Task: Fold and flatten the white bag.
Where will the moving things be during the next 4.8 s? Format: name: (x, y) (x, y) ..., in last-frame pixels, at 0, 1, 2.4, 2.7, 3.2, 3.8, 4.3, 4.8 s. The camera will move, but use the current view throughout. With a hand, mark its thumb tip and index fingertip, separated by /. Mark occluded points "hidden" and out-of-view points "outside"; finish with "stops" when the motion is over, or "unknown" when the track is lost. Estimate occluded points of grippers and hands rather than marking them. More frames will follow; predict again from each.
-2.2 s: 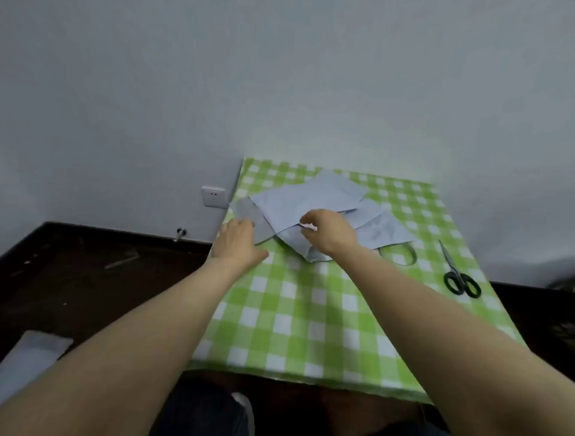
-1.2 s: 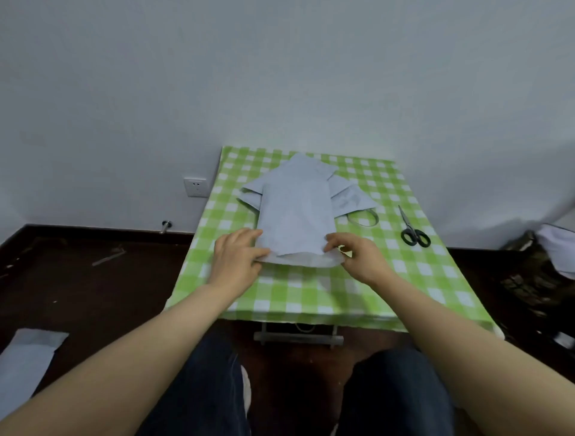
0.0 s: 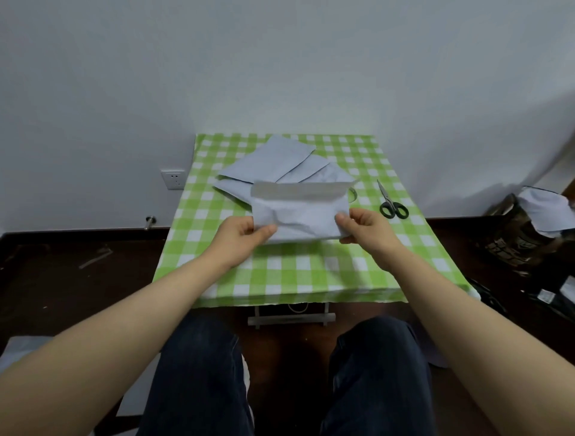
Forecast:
white plastic mailer bag: (301, 216) (291, 258) (287, 250) (284, 250) (284, 245) stops
left hand: (273, 229)/(276, 230) (267, 246)/(254, 215) (256, 260)/(244, 258) (276, 269)/(284, 252) (291, 270)/(296, 252) (289, 281)/(289, 274) (287, 284)/(285, 280) (292, 273)/(298, 256)
right hand: (337, 215)/(333, 222) (326, 260)/(338, 270) (313, 264)/(319, 258) (314, 266)/(323, 264) (319, 247)/(322, 250) (319, 253)/(329, 256) (316, 256)/(329, 257) (320, 287)/(300, 277)

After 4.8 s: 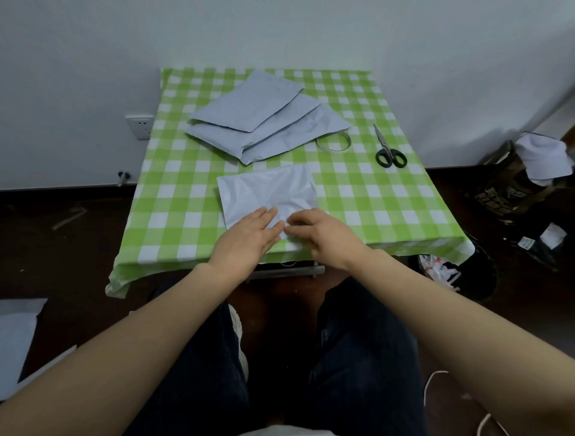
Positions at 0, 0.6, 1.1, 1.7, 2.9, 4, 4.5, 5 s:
left hand: (279, 230)/(285, 212) (246, 230)/(238, 210) (248, 234)/(256, 225) (275, 228)/(275, 227) (276, 227)/(277, 225) (261, 191)/(247, 169) (261, 191)/(248, 171) (207, 192)/(210, 171)
right hand: (310, 244)/(288, 234) (310, 245)/(285, 233) (310, 252)/(285, 237) (290, 226)/(274, 216) (267, 193)/(268, 172) stops

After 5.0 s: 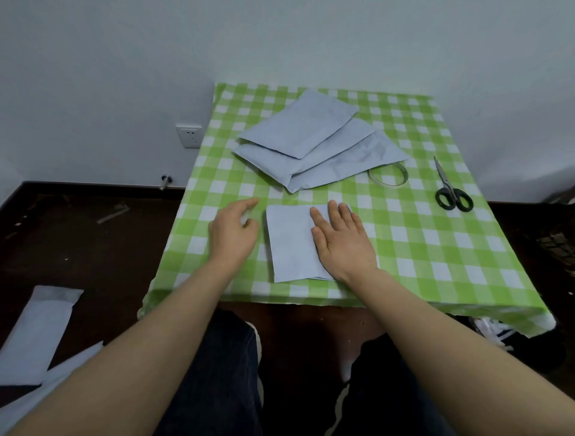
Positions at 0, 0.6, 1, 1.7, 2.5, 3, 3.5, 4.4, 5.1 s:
left hand: (249, 221)/(255, 198) (272, 204)/(271, 202) (274, 208)/(272, 199) (265, 205)/(269, 202) (313, 229)/(304, 199) (312, 228)/(302, 200) (312, 229)/(298, 202) (319, 244)/(307, 209) (304, 232)/(288, 206)
right hand: (316, 227)/(315, 205) (316, 227)/(314, 204) (316, 228)/(315, 204) (317, 228)/(315, 205) (321, 223)/(322, 200) (321, 222)/(321, 201) (320, 223)/(324, 201) (326, 242)/(326, 212) (330, 223)/(333, 204)

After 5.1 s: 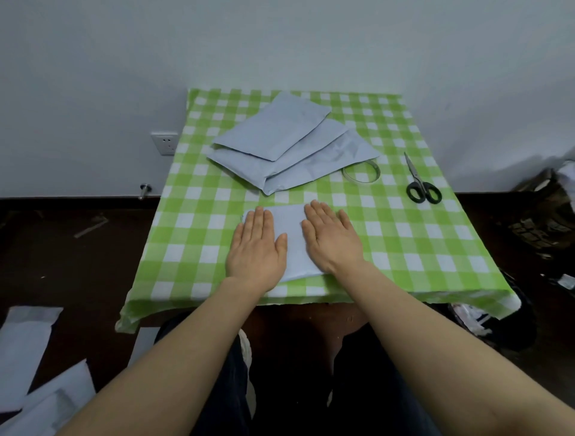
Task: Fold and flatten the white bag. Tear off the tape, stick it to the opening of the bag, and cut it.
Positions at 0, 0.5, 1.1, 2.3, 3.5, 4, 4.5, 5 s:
white plastic mailer bag: (294, 242) (301, 243) (300, 246) (300, 247) (305, 248) (297, 261) stops
thin roll of white tape: (361, 171) (361, 171) (361, 170) (369, 205) (368, 206) (335, 205) (328, 208) (327, 208)
left hand: (281, 232)/(264, 207) (294, 244)/(280, 213) (334, 199)/(330, 185) (271, 241)/(284, 223) (301, 232)/(300, 218) (331, 196)/(334, 189) (313, 200)/(327, 191) (307, 195)/(320, 191)
right hand: (306, 222)/(308, 203) (327, 234)/(331, 211) (379, 189)/(366, 171) (326, 229)/(333, 242) (385, 222)/(374, 216) (332, 222)/(332, 213) (307, 234)/(303, 228) (310, 232)/(305, 225)

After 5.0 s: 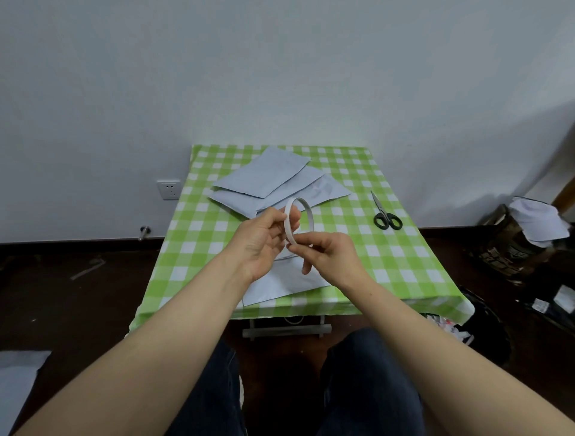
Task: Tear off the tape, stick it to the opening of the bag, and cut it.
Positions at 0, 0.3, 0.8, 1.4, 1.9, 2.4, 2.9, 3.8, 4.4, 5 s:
thin roll of white tape: (299, 221) (296, 222) (293, 219) (291, 216) (287, 218) (286, 219) (284, 218) (278, 217) (282, 218) (285, 225)
left hand: (287, 216)/(295, 212) (289, 223)/(300, 215) (288, 224)/(301, 211) (284, 219)/(297, 207) (280, 215)/(291, 204) (278, 216)/(289, 207) (278, 216)/(289, 205) (276, 216)/(287, 201) (278, 223)/(290, 205) (278, 215)/(286, 217)
right hand: (291, 245)/(287, 239) (288, 239)/(284, 235) (286, 236)/(285, 232) (288, 232)/(287, 225) (282, 237)/(279, 233) (284, 242)/(280, 235) (284, 241)/(281, 232) (283, 236)/(280, 232) (283, 243)/(279, 239) (282, 252)/(280, 249)

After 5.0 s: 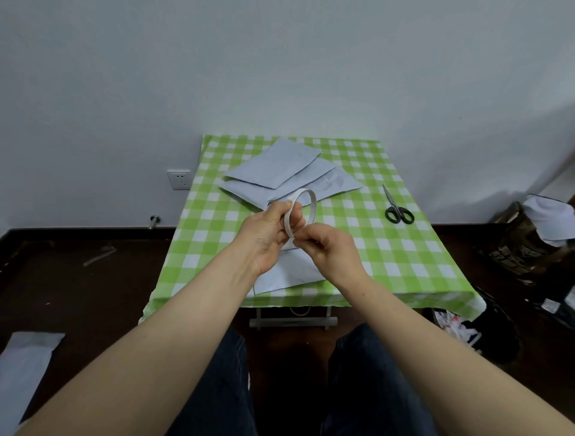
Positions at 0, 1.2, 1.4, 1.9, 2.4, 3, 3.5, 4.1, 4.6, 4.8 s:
thin roll of white tape: (300, 214) (315, 216) (325, 220) (329, 215) (321, 217) (317, 221) stops
left hand: (292, 205)/(301, 207) (279, 199)/(276, 203) (262, 210)/(260, 214) (255, 228)/(250, 239) (251, 224)/(246, 237) (251, 229)/(249, 242) (250, 228)/(247, 242) (250, 230)/(246, 244) (254, 221)/(254, 215) (295, 223)/(297, 223)
right hand: (295, 242)/(293, 238) (300, 195)/(305, 206) (312, 203)/(310, 209) (317, 212)/(314, 213) (316, 208)/(313, 212) (315, 215)/(312, 219) (315, 214)/(314, 219) (314, 217)/(314, 222) stops

